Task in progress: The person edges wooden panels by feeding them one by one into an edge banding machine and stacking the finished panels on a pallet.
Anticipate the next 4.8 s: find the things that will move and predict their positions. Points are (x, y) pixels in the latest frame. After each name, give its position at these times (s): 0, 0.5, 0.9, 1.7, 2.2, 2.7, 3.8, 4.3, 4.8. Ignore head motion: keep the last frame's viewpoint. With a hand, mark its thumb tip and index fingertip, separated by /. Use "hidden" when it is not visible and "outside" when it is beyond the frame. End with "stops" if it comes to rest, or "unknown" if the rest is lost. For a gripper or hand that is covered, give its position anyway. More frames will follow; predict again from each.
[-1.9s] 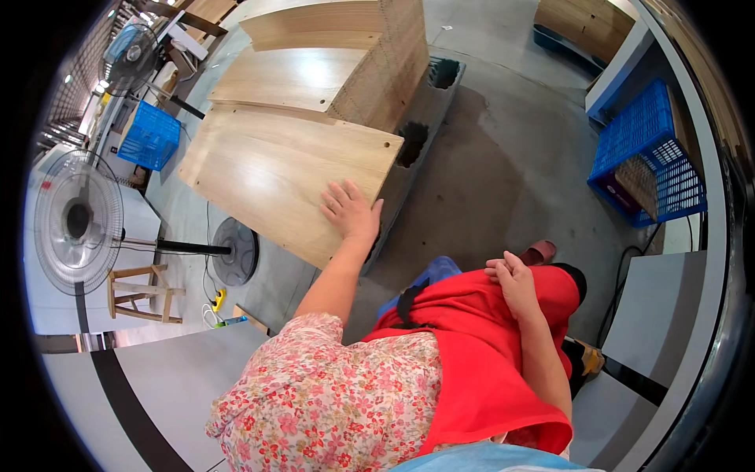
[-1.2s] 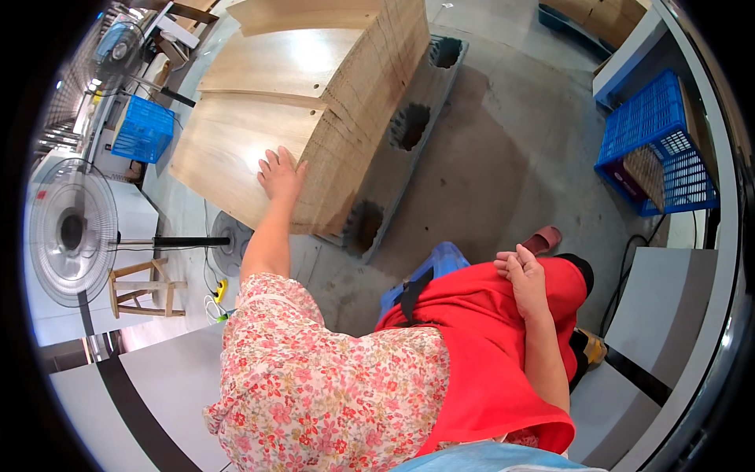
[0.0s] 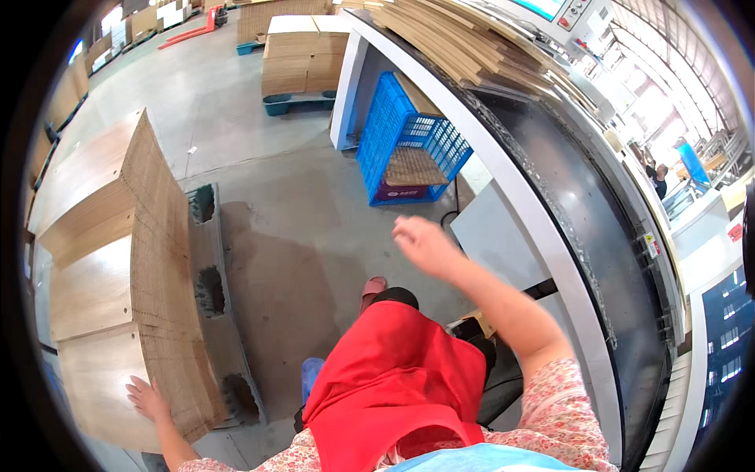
light wooden panel: (478, 26) (478, 26) (456, 2) (667, 141) (633, 288) (630, 327) (647, 428) (647, 428) hidden
right hand: (399, 240)/(399, 230) (511, 77)/(518, 52) (509, 41)/(510, 34) (662, 285)/(668, 272) (621, 435)/(627, 432) (600, 397)/(613, 387) (641, 362)/(642, 368) (647, 367)/(650, 374) (650, 374)/(655, 379)

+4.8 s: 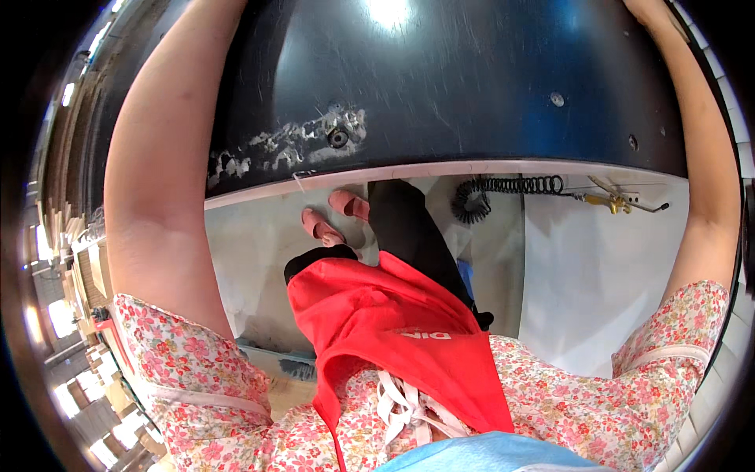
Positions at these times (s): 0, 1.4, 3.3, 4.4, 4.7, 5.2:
left hand: outside (224, 246)/(195, 234) (348, 286)/(344, 282) stops

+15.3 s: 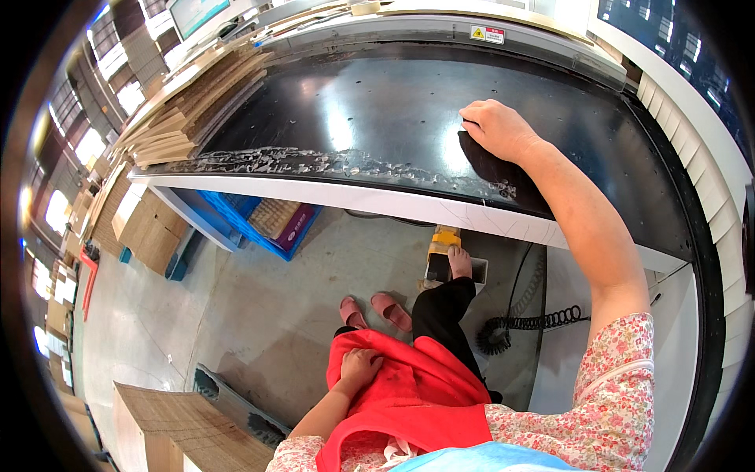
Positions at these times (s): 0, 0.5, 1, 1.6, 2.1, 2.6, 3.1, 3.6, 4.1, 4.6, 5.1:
right hand: (465, 124)/(466, 121) (465, 124)/(466, 122) (465, 124)/(466, 121) (465, 124)/(467, 122) (466, 124)/(468, 122) (465, 124)/(468, 123) (465, 124)/(468, 123) (465, 124)/(468, 123) (465, 124)/(468, 123) (460, 129)/(463, 126) (425, 149)/(438, 147)

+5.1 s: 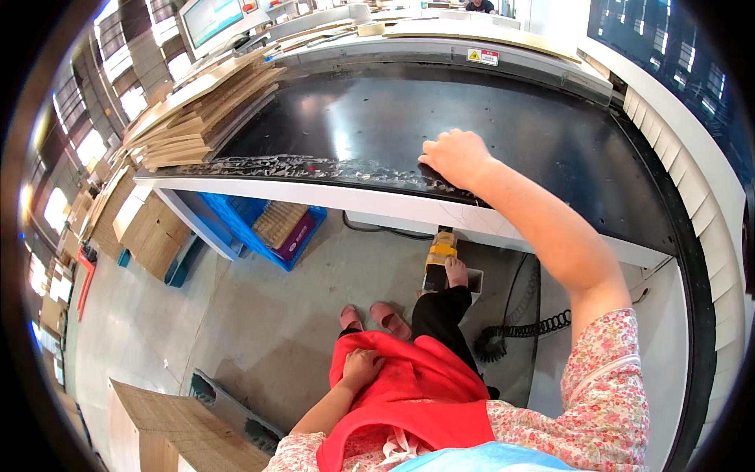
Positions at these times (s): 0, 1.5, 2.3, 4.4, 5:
light wooden panel: hidden (462, 85) (444, 134) outside outside
left hand: (382, 361)/(378, 356) (358, 363)/(355, 359) (374, 242)/(378, 228) outside outside
right hand: (428, 161)/(439, 159) (465, 119)/(474, 104) (460, 221)/(449, 188) (247, 405)/(250, 405) (294, 412)/(294, 402)

